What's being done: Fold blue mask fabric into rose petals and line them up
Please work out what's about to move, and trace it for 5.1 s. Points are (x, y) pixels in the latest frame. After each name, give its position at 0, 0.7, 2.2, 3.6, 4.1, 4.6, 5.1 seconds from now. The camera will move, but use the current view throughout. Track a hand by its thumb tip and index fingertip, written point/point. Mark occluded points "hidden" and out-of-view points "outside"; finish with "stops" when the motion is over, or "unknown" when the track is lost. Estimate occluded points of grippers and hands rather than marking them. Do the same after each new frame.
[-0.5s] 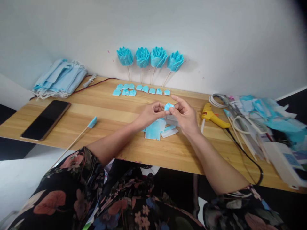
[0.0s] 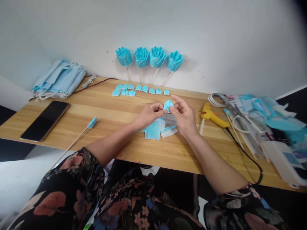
folded blue fabric petal: (168, 105) (159, 97) (179, 99) (177, 90) (173, 93) stops
left hand: (169, 111)/(162, 113) (160, 102)/(153, 107) (164, 104)/(159, 109) (162, 107)/(157, 116) (162, 106)/(157, 115) (161, 101)/(161, 106) (175, 118)/(176, 118)
right hand: (171, 105)/(171, 96) (181, 100)/(183, 97) (185, 98)/(186, 91) (178, 91)/(177, 87) (179, 90)/(177, 87) (168, 100)/(163, 109) (168, 115)/(168, 130)

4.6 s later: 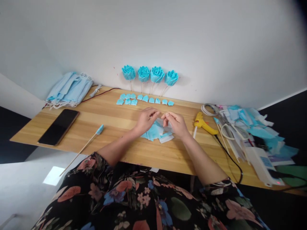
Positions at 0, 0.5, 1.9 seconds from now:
left hand: (160, 112)/(160, 116) (171, 129)/(172, 128) (148, 166)/(147, 171)
right hand: (165, 113)/(162, 119) (166, 125)/(166, 137) (152, 166)/(155, 166)

